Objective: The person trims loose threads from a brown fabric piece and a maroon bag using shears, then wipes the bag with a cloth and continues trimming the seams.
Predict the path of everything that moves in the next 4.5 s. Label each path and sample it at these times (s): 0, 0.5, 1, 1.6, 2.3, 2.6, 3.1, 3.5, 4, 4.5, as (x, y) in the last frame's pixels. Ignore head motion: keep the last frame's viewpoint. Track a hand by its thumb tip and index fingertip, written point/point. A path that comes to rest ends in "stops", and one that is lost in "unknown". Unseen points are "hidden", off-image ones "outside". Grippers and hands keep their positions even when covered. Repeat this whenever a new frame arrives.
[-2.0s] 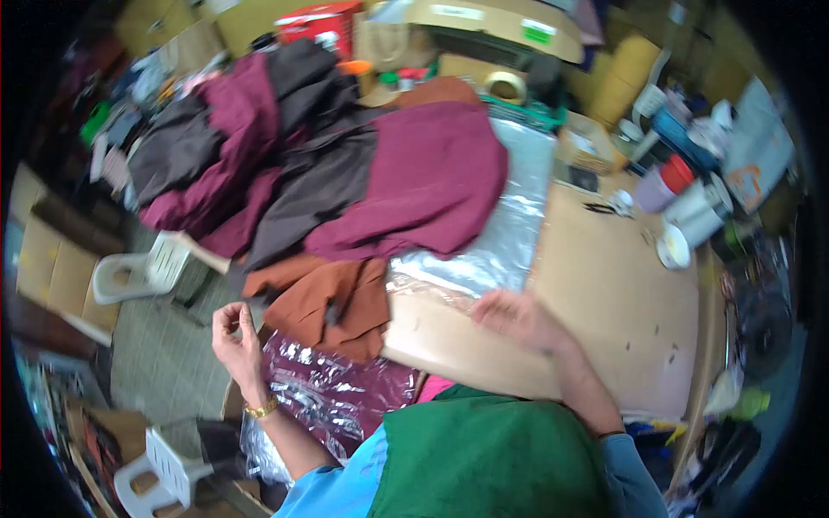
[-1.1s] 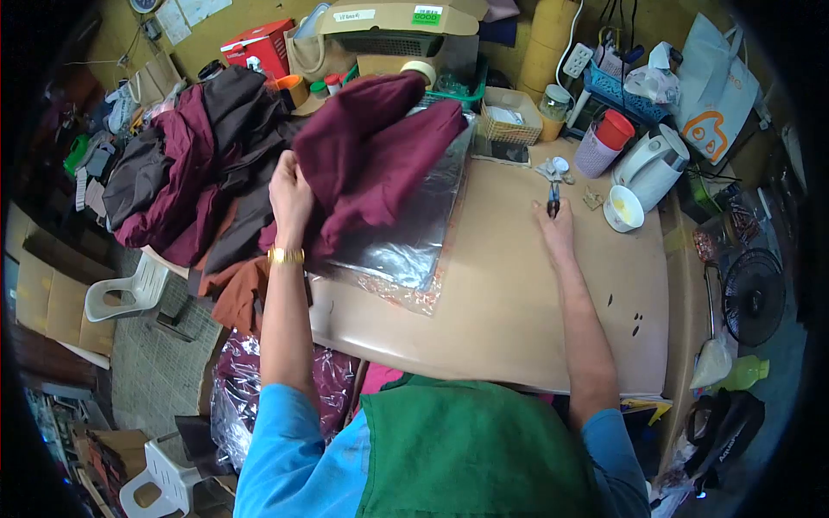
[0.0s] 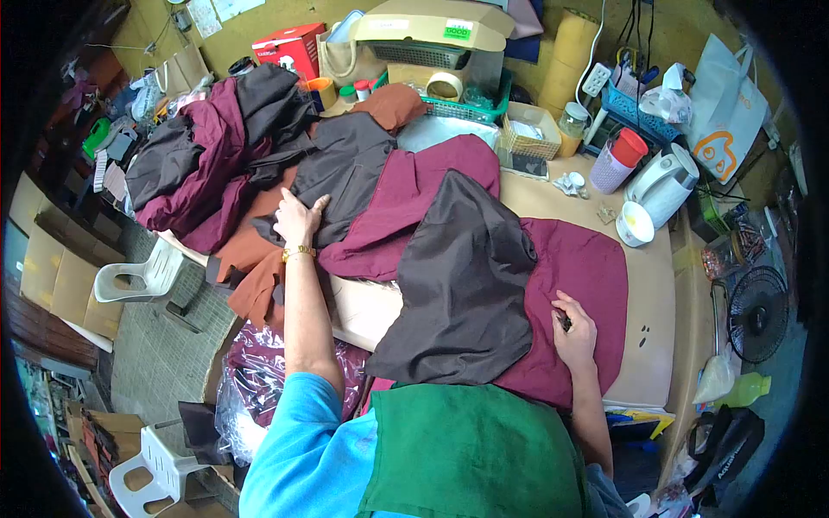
small black thread shears: (562, 317) (558, 317) (561, 311) (562, 322) (496, 291) (479, 294) (504, 287) (493, 290) (542, 279) (591, 144)
maroon bag with dark brown lining: (508, 291) (508, 291) (513, 294) (517, 298) (514, 310) (518, 312) (523, 311) (523, 313) (517, 311) (525, 287)
maroon bag with dark brown lining: (382, 201) (328, 149) (314, 160) stops
left hand: (325, 193)/(290, 185) (240, 80)/(229, 81) (436, 351)/(444, 309) (428, 189)/(429, 182) (395, 254)/(403, 254) (448, 285)/(452, 271) (446, 268)/(451, 281) (459, 270)/(462, 285) (343, 236)/(382, 245) (444, 285)/(433, 297)
right hand: (557, 312)/(558, 301) (553, 310)/(555, 296) (557, 306)/(556, 290) (556, 321)/(554, 302) (474, 290)/(488, 297) (467, 297)/(479, 299) (499, 294)/(506, 269) (498, 293)/(507, 299) (516, 268)/(518, 270) (577, 135)/(585, 120)

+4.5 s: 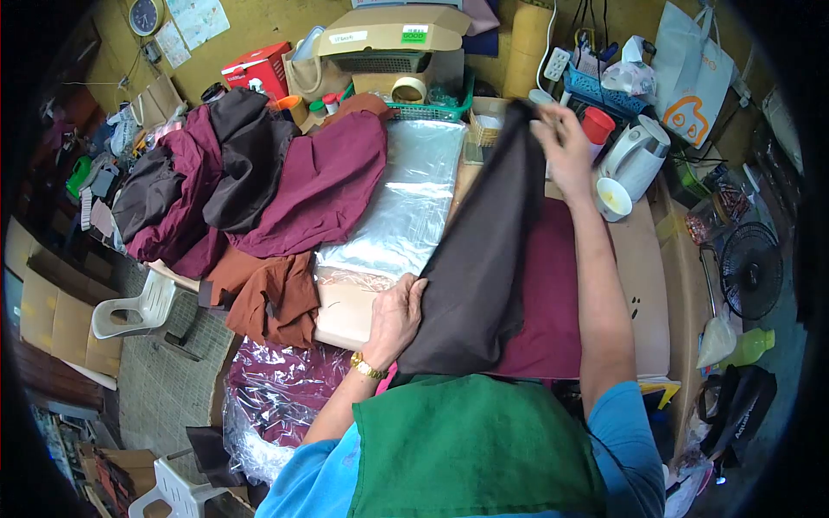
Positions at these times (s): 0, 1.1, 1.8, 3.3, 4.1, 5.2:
small black thread shears: (549, 124) (490, 296) (431, 264) (441, 268) (451, 288) (429, 305)
maroon bag with dark brown lining: (505, 272) (520, 267) (514, 276) (518, 250) (520, 255) (523, 255)
left hand: (424, 278)/(415, 292) (416, 257)/(406, 263) (392, 263)/(404, 267) (397, 301)/(393, 321) (397, 313)/(397, 316) (392, 304)/(400, 310)
right hand: (534, 118)/(542, 103) (482, 291)/(490, 272) (435, 272)/(435, 254) (428, 270)/(436, 251) (444, 290)/(445, 272) (432, 308)/(435, 295)

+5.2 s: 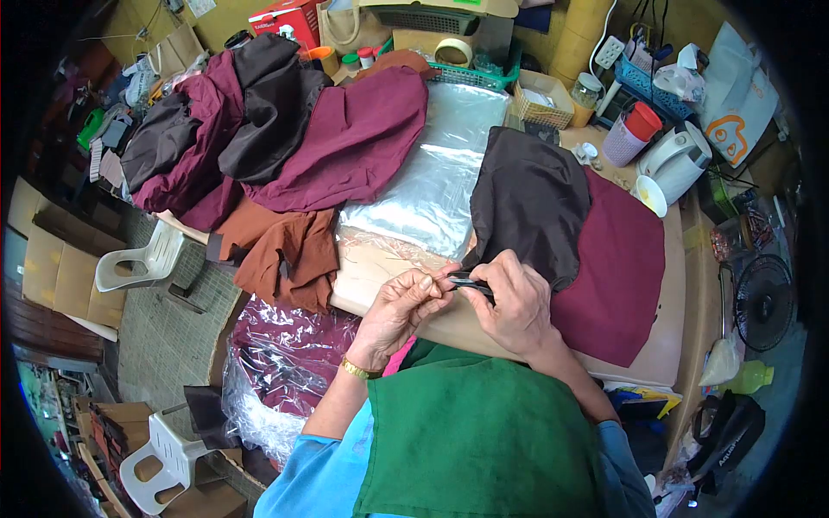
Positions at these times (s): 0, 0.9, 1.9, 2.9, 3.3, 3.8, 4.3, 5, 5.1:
small black thread shears: (469, 284) (463, 270) (533, 268) (472, 279) (479, 274) (498, 264) (481, 268) (498, 264) (510, 263)
left hand: (426, 278)/(435, 286) (457, 282)/(452, 285) (444, 274)/(449, 263) (429, 265)/(451, 265) (434, 266)/(448, 278) (449, 274)/(456, 259) (436, 256)/(450, 261) (439, 265)/(453, 269) (413, 260)/(426, 263)
right hand: (470, 288)/(478, 274) (459, 273)/(454, 257) (511, 245)/(518, 250) (472, 285)/(483, 273) (468, 278)/(479, 267) (474, 262)/(491, 264) (482, 276)/(487, 252) (481, 264)/(492, 261) (489, 259)/(499, 261)

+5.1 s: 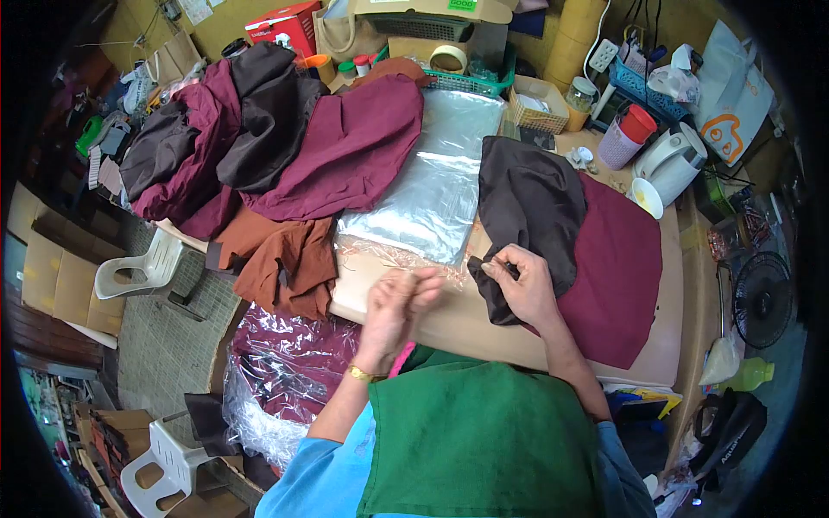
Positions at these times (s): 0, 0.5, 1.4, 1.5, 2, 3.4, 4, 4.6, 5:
small black thread shears: (506, 269) (499, 278) (491, 269) (495, 268) (493, 268) (425, 303) (461, 274) (471, 292) (502, 283)
maroon bag with dark brown lining: (570, 246) (556, 249) (547, 249) (547, 249) (547, 249) (540, 252) (543, 250) (543, 250) (556, 254)
left hand: (410, 268)/(423, 271) (438, 279)/(431, 255) (377, 319)/(369, 286) (410, 324)/(405, 280) (416, 383)/(422, 339) (404, 310)/(402, 324) (353, 301)/(347, 313) (339, 307)/(336, 292) (455, 318)/(447, 314)
right hand: (485, 266)/(495, 267) (474, 268)/(475, 263) (486, 266)/(490, 256) (487, 264)/(492, 256) (486, 264)/(490, 256) (429, 309)/(431, 292) (447, 280)/(461, 259) (473, 289)/(473, 281) (488, 272)/(494, 271)

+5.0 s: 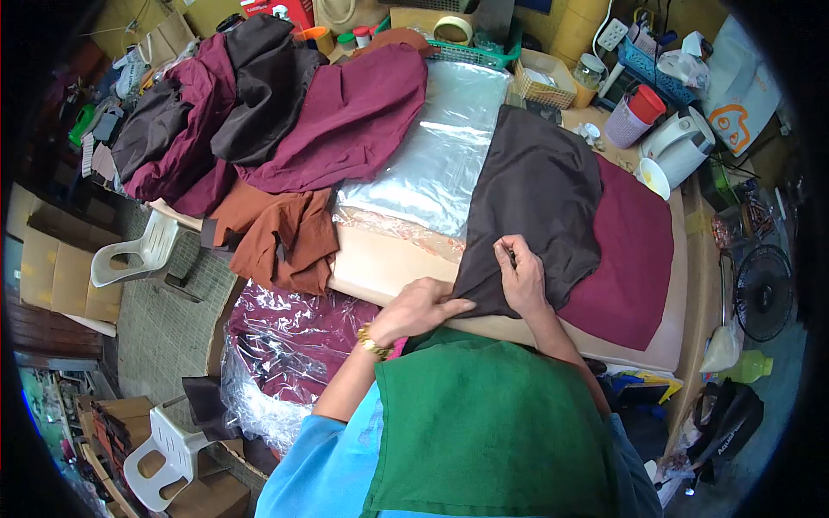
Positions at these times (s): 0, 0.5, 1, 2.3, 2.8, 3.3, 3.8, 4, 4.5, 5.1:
small black thread shears: (510, 256) (465, 279) (441, 289) (520, 198) (557, 179) (613, 245) (568, 260) (571, 261) (603, 219) (686, 196)
maroon bag with dark brown lining: (567, 228) (555, 232) (557, 231) (572, 234) (579, 231) (545, 255) (537, 261) (538, 261) (575, 262) (584, 260)
left hand: (462, 292)/(452, 288) (413, 287)/(416, 305) (418, 295)/(417, 317) (455, 269)/(447, 281) (398, 275)/(379, 240) (380, 334)/(362, 335) (451, 146)/(422, 129) (462, 144)/(439, 137) (520, 187)/(510, 152) (417, 294)/(406, 296)
right hand: (496, 245)/(502, 244) (461, 284)/(466, 264) (445, 292)/(449, 273) (511, 181)/(518, 184) (545, 161)/(544, 163) (603, 232)/(600, 230) (566, 257)/(565, 238) (567, 258)/(568, 238) (574, 203)/(584, 167) (673, 178)/(673, 173)

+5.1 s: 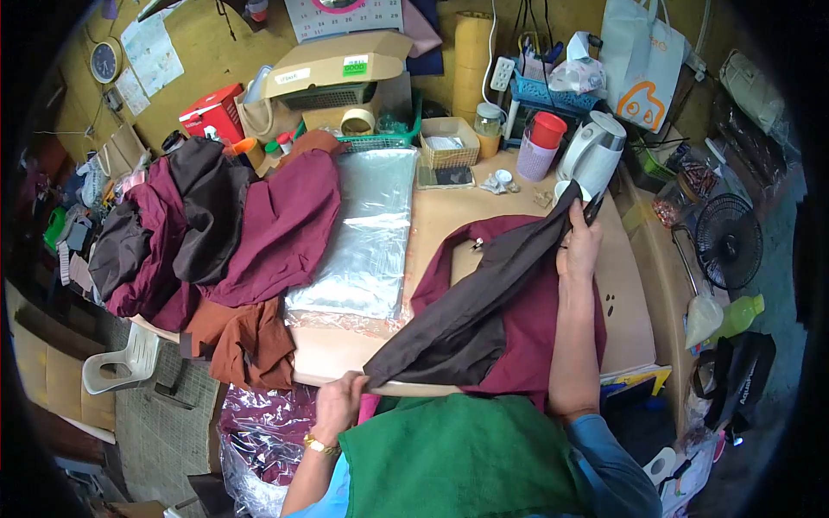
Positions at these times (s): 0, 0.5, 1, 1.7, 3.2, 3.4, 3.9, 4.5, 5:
small black thread shears: (592, 208) (554, 202) (465, 294) (471, 290) (492, 243) (485, 255) (498, 258) (509, 262) (503, 272)
maroon bag with dark brown lining: (499, 308) (488, 312) (473, 312) (473, 305) (476, 313) (468, 314) (474, 326) stops
left hand: (365, 374)/(358, 377) (434, 300)/(423, 279) (342, 319)/(349, 330) (345, 375)/(338, 380) (311, 282)/(317, 287) (375, 273)/(356, 237) (390, 301)/(387, 288) (375, 285)/(382, 299) (412, 291)/(416, 283)
right hand: (573, 197)/(574, 192) (527, 193)/(518, 186) (466, 294)/(463, 283) (470, 287)/(470, 280) (468, 243)/(473, 248) (457, 257)/(464, 260) (454, 267)/(458, 259) (466, 265)/(477, 264) (461, 271)/(473, 277)

